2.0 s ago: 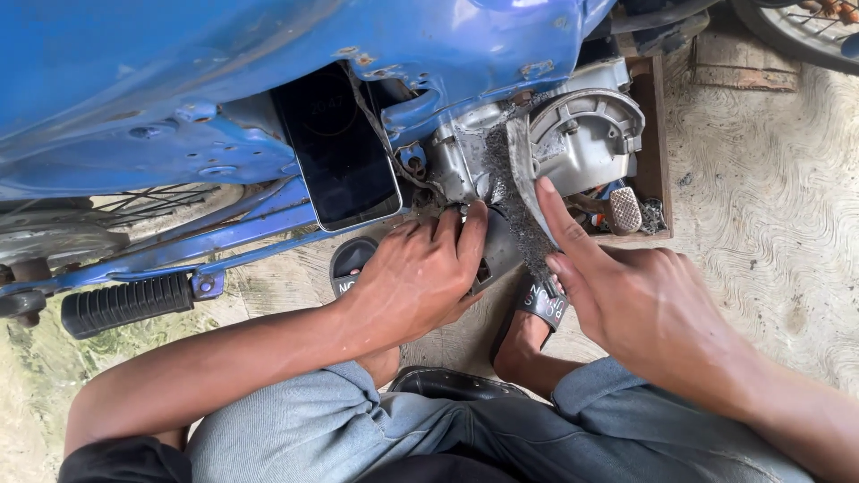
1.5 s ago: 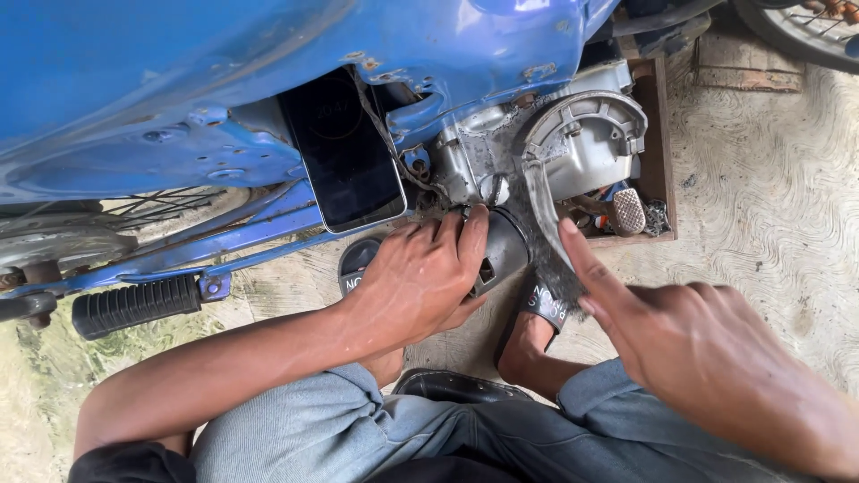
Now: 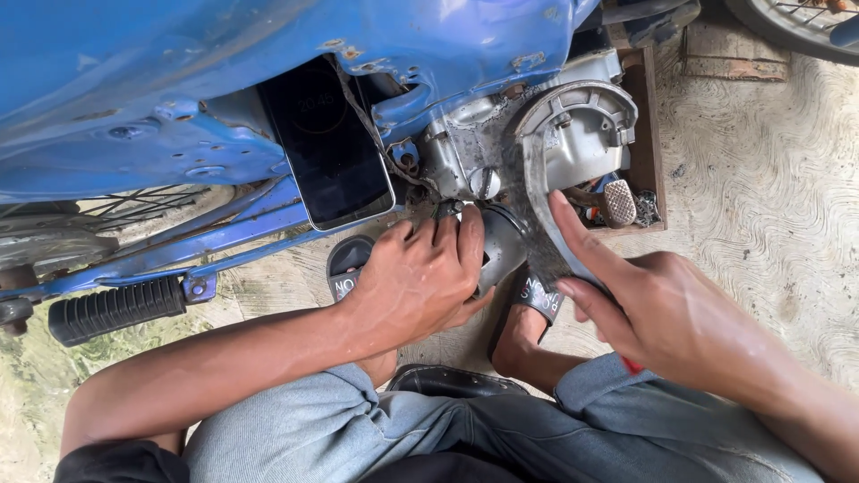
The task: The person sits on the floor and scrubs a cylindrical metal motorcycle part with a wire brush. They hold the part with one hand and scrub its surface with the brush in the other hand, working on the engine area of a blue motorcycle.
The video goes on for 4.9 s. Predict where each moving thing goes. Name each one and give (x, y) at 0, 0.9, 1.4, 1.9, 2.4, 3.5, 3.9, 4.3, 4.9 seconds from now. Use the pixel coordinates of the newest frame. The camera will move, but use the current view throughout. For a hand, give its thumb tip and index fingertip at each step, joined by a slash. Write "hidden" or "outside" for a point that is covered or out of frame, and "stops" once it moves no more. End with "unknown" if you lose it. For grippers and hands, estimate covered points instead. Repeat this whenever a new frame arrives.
wire brush: (546, 236) (545, 242) (543, 244) (544, 236) (553, 240) (564, 229) (544, 238) (572, 225) (541, 208)
left hand: (487, 276)/(462, 201) (499, 268)/(457, 202) (507, 272)/(451, 209) stops
right hand: (571, 294)/(557, 199) (574, 293)/(564, 204) (570, 294)/(560, 198) (570, 284)/(564, 197) (596, 295)/(581, 209) (593, 282)/(587, 201) (584, 289)/(567, 202) (601, 278)/(596, 188) (567, 269)/(556, 177)

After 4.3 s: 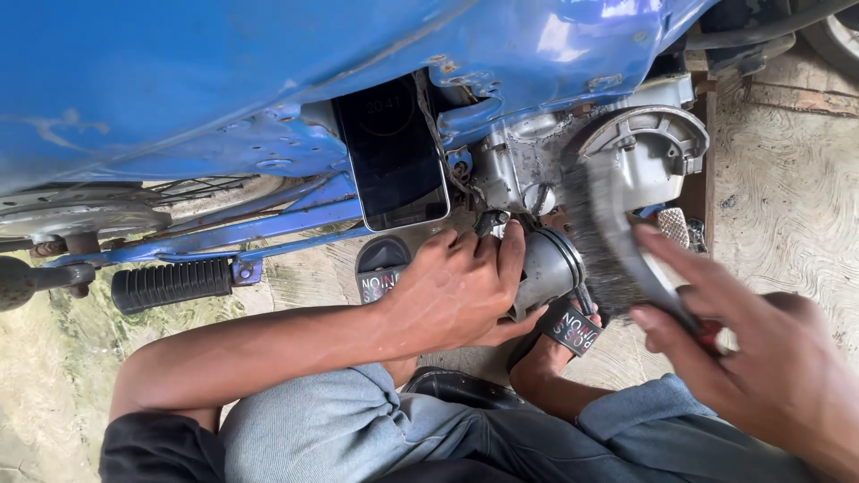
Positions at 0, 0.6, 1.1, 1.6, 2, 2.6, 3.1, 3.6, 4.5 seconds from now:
wire brush: (620, 258) (590, 237) (603, 254) (608, 257) (601, 252) (587, 257) (595, 274) (582, 242) (590, 253)
left hand: (542, 299)/(506, 214) (541, 300)/(502, 214) (543, 300)/(501, 219) (545, 299)/(505, 215) (541, 303)/(505, 212) (535, 295)/(495, 221) (534, 294)/(493, 224) stops
right hand: (644, 316)/(651, 223) (610, 302)/(610, 207) (626, 318)/(623, 221) (641, 329)/(637, 228) (624, 322)/(622, 225) (622, 313)/(614, 229) (630, 315)/(608, 237) (607, 299)/(591, 227) (622, 312)/(604, 236)

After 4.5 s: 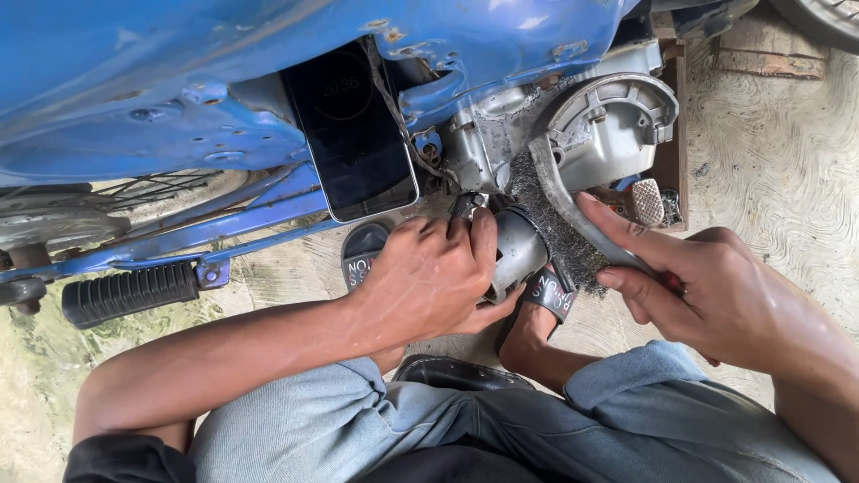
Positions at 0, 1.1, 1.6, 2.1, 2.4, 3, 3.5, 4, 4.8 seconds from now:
wire brush: (572, 227) (590, 249) (597, 257) (610, 273) (615, 278) (612, 275) (601, 273) (592, 261) (597, 255)
right hand: (607, 283)/(585, 207) (630, 305)/(602, 224) (638, 315)/(610, 230) (657, 328)/(631, 249) (660, 333)/(631, 254) (658, 329)/(632, 248) (643, 326)/(624, 245) (633, 314)/(615, 228) (647, 300)/(618, 237)

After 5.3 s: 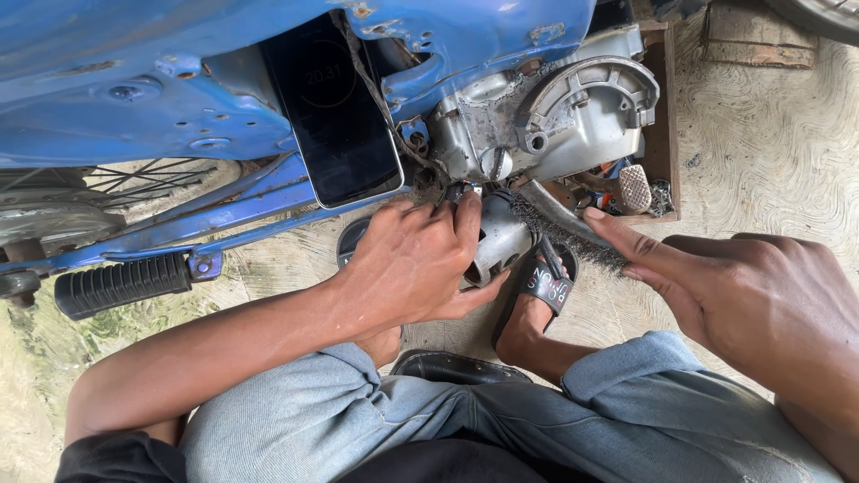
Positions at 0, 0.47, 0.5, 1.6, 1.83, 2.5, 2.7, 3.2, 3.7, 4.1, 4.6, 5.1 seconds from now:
wire brush: (588, 237) (578, 235) (576, 234) (577, 253) (566, 245) (554, 230) (550, 221) (544, 210) (541, 192) (542, 186) (537, 172) (542, 202)
right hand: (640, 266)/(603, 224) (655, 284)/(589, 202) (654, 285)/(588, 200) (619, 315)/(602, 218) (606, 307)/(588, 216) (578, 281)/(580, 193) (571, 274)/(573, 188) (566, 260)/(565, 178) (558, 246)/(563, 167) (558, 243)/(557, 162) (549, 225)/(554, 142) (554, 250)/(563, 168)

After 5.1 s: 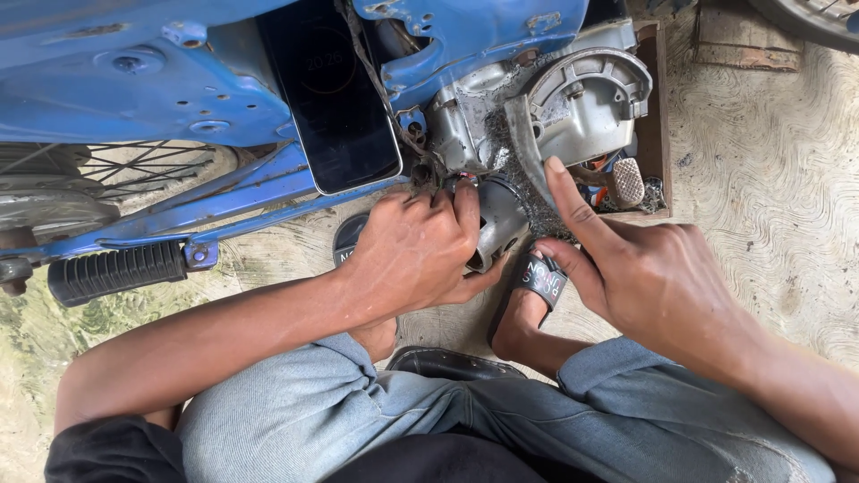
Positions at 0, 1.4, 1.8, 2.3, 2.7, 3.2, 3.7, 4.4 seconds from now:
wire brush: (540, 192) (575, 237) (580, 234) (581, 239) (582, 242) (586, 250) (592, 260) (583, 249)
right hand: (551, 239)/(560, 158) (592, 289)/(586, 209) (597, 297)/(592, 208) (602, 300)/(591, 216) (605, 299)/(592, 216) (612, 303)/(599, 218) (622, 313)/(608, 231) (607, 303)/(595, 216)

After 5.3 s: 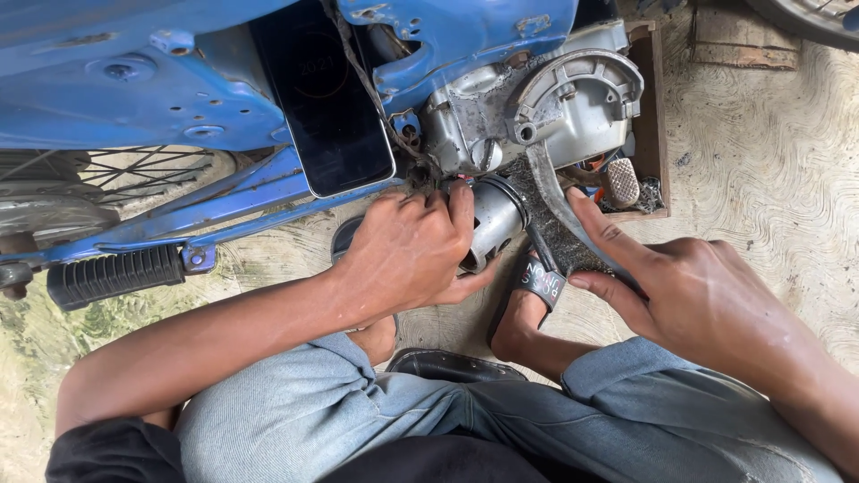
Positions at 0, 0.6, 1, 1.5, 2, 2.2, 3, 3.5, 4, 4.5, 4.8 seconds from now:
wire brush: (565, 228) (566, 240) (570, 257) (553, 231) (553, 223) (571, 239) (550, 213) (551, 206) (535, 193) (537, 164) (526, 133)
right hand: (582, 280)/(578, 191) (590, 298)/(586, 202) (590, 312)/(593, 221) (570, 281)/(572, 192) (572, 279)/(574, 188) (586, 292)/(586, 199) (574, 267)/(571, 178) (570, 259)/(565, 172) (547, 242)/(557, 154) (533, 213)/(559, 128) (520, 191)/(553, 108)

